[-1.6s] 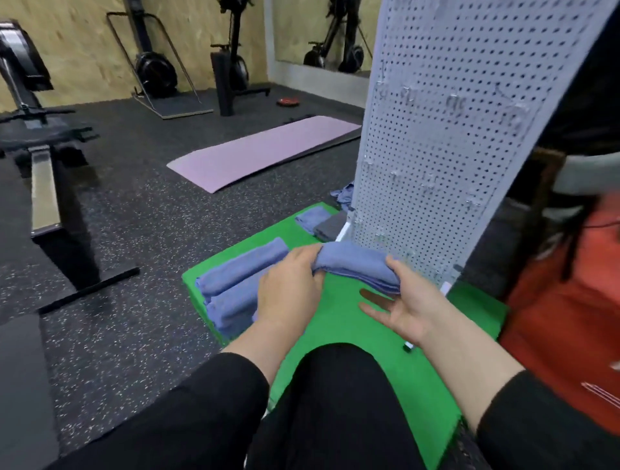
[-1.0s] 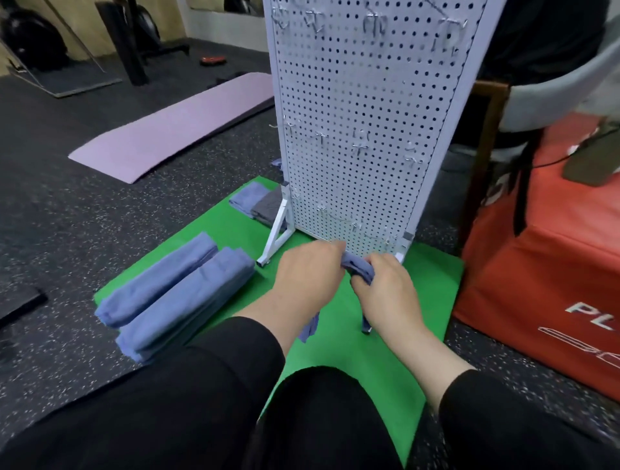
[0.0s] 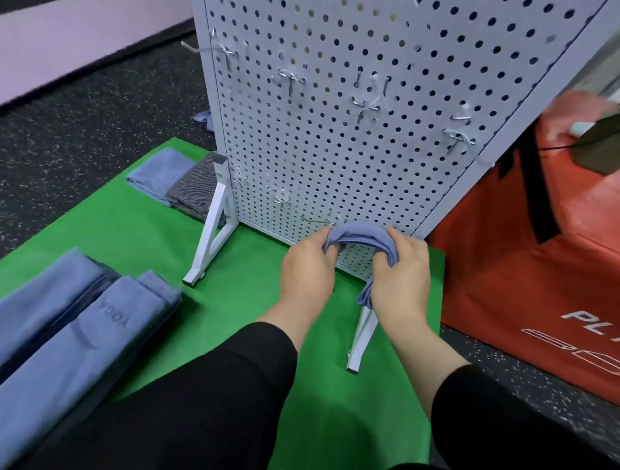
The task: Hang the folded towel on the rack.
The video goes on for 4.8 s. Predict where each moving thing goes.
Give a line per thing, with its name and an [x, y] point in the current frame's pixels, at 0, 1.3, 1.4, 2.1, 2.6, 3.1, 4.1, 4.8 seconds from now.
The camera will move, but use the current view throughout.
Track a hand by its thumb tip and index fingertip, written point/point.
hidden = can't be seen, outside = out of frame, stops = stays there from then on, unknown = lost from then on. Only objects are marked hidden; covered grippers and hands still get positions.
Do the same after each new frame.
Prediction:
folded blue towel: [361, 234] [369, 254] stops
folded blue towel: [77, 359] [77, 359] [77, 359] [77, 359] [77, 359] [140, 306] [271, 257] [320, 211]
left hand: [333, 240]/[337, 238] [130, 287]/[141, 281] [70, 300]/[78, 297] [56, 352]/[44, 356] [54, 342]/[41, 350] [45, 359]/[14, 302] [211, 268]/[208, 258] [275, 213]/[280, 194]
right hand: [387, 253]/[388, 228] [181, 317]/[182, 296] [138, 342]/[136, 310] [113, 376]/[103, 324] [104, 362]/[106, 339] [60, 332]/[79, 323] [243, 278]/[250, 253] [325, 220]/[327, 196]

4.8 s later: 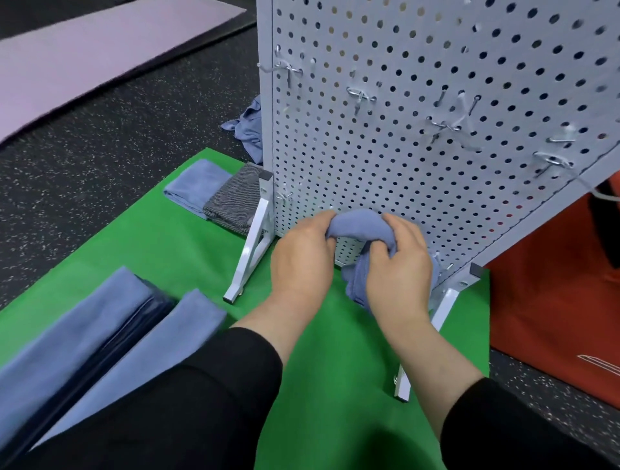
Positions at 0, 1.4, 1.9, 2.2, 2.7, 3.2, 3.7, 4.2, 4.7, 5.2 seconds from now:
folded blue towel: [360, 225] [368, 230] [353, 218] [356, 235] [355, 236] [360, 235] [354, 238] [366, 240] stops
folded blue towel: [140, 363] [140, 363] [140, 363] [140, 363] [140, 363] [140, 363] [140, 363] [140, 363] [140, 363] [124, 390]
left hand: [330, 233]/[335, 213] [341, 259]/[337, 234] [316, 239]/[317, 222] [338, 257]/[332, 261] [341, 264]/[335, 239] [348, 266]/[349, 262] [330, 289]/[320, 253] [141, 321]/[144, 322] [121, 382]/[113, 368] [129, 349]/[109, 366]
right hand: [385, 242]/[384, 216] [386, 240]/[384, 216] [370, 225]/[367, 200] [371, 244]/[363, 227] [376, 264]/[371, 248] [368, 258]/[379, 230] [350, 271]/[380, 229] [196, 328]/[193, 310] [178, 396]/[155, 354] [182, 363]/[169, 316]

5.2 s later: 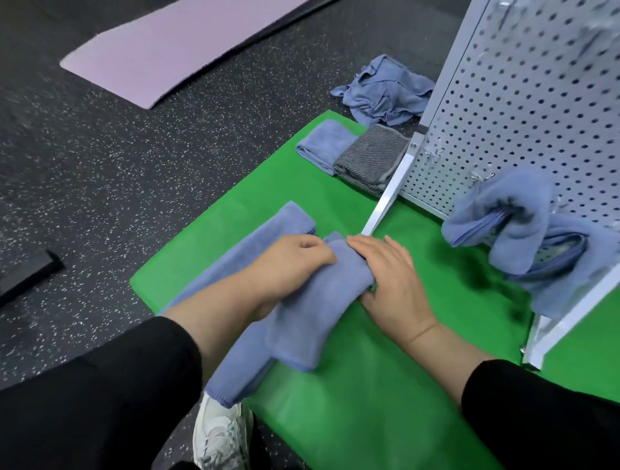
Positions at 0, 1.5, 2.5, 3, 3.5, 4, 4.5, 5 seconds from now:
folded blue towel: [325, 291] [479, 202] [473, 200] [486, 191] [472, 200] [464, 209] stops
left hand: [336, 257]/[325, 266] [453, 214]/[454, 188] [450, 201]/[463, 180] [464, 192]/[478, 164] [453, 206]/[465, 178] [414, 250]/[420, 220] [291, 294]/[288, 297] [287, 291]/[286, 283]
right hand: [359, 282]/[350, 241] [495, 216]/[494, 194] [478, 229]/[492, 197] [491, 217]/[494, 200] [474, 221]/[480, 207] [435, 258]/[460, 243] [328, 308]/[310, 280] [330, 310]/[314, 275]

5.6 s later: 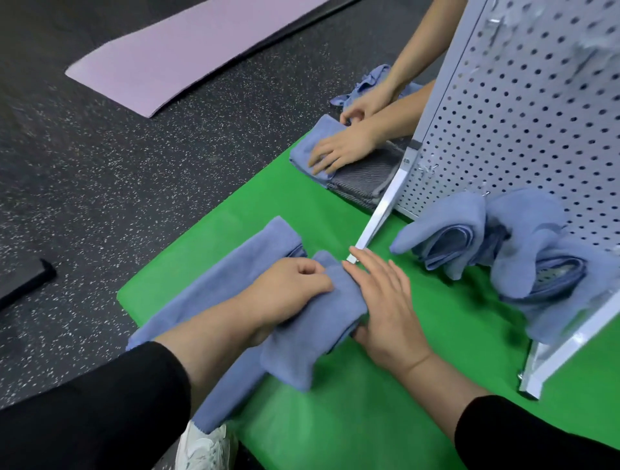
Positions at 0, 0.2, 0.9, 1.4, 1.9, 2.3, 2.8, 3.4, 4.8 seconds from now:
folded blue towel: [320, 315] [335, 294] [403, 227] [422, 172] [422, 176] [422, 185] [419, 188] [412, 203] [412, 203]
folded blue towel: [218, 281] [218, 281] [218, 281] [218, 281] [218, 281] [218, 281] [218, 281] [218, 281] [589, 245]
left hand: [333, 284]/[324, 294] [364, 260]/[353, 269] [408, 249]/[424, 184] [386, 180]/[399, 156] [399, 190]/[409, 181] [399, 197]/[417, 172] [395, 201]/[408, 170] [222, 268]/[209, 252] outside
right hand: [341, 316]/[345, 261] [356, 300]/[375, 237] [404, 215]/[413, 218] [452, 182]/[442, 169] [436, 189]/[435, 173] [422, 200]/[460, 174] [418, 208]/[450, 173] [274, 285]/[271, 250] [618, 257]/outside

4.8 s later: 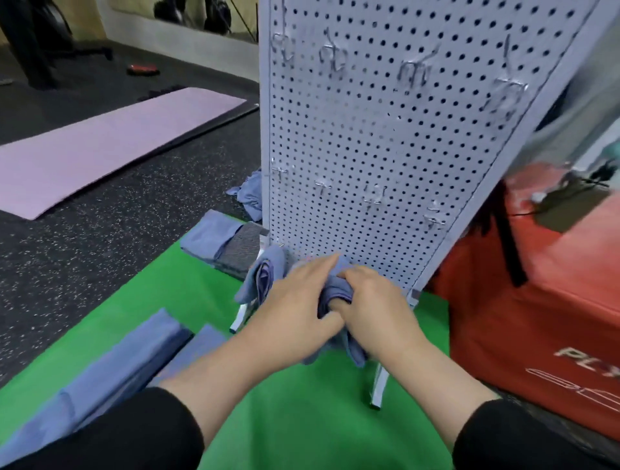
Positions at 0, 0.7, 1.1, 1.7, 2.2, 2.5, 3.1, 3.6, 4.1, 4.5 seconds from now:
folded blue towel: [335, 291] [418, 260] [453, 210] [436, 245] stops
folded blue towel: [92, 383] [92, 383] [92, 383] [92, 383] [92, 383] [92, 383] [115, 364] [253, 303] [339, 269] [380, 211]
left hand: [338, 309]/[336, 252] [378, 279]/[395, 239] [421, 225]/[430, 216] [310, 309]/[310, 291] [94, 363]/[89, 354] [100, 371]/[89, 380] [122, 329]/[114, 326] [218, 322]/[236, 291] [314, 278]/[319, 254] [344, 223]/[352, 196]
right hand: [332, 297]/[340, 296] [455, 274]/[450, 265] [492, 227]/[487, 207] [370, 339]/[366, 321] [159, 379]/[153, 350] [159, 373]/[137, 349] [157, 367]/[152, 308] [243, 308]/[255, 303] [341, 269]/[361, 274] [428, 214]/[419, 207]

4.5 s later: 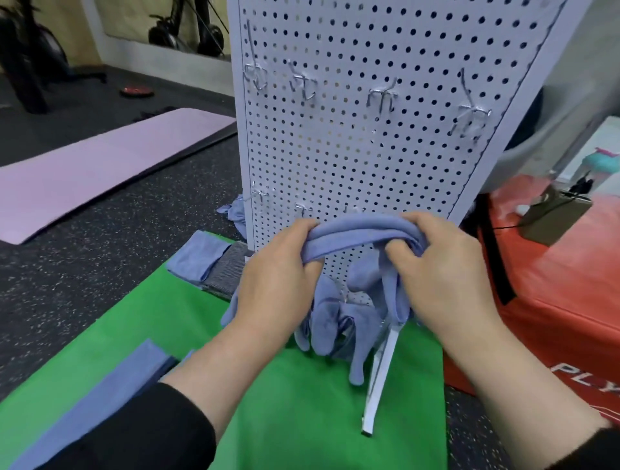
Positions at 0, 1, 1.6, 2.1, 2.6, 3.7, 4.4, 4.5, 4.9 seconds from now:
folded blue towel: [360, 231] [348, 243] [377, 238] stops
folded blue towel: [92, 402] [92, 402] [92, 402] [92, 402] [76, 415] [230, 261] [296, 191] [294, 202] [293, 225]
left hand: [314, 250]/[321, 223] [322, 286]/[329, 239] [104, 377]/[113, 363] [78, 410]/[66, 420] [91, 380]/[76, 386] [206, 288]/[209, 241] [271, 219]/[288, 195] [270, 227]/[288, 204] [279, 254]/[285, 213]
right hand: [396, 241]/[387, 234] [347, 277]/[345, 264] [175, 393]/[176, 365] [126, 422]/[116, 393] [134, 406]/[132, 347] [254, 265]/[269, 278] [321, 203]/[312, 188] [310, 215]/[315, 193] [299, 254]/[303, 234]

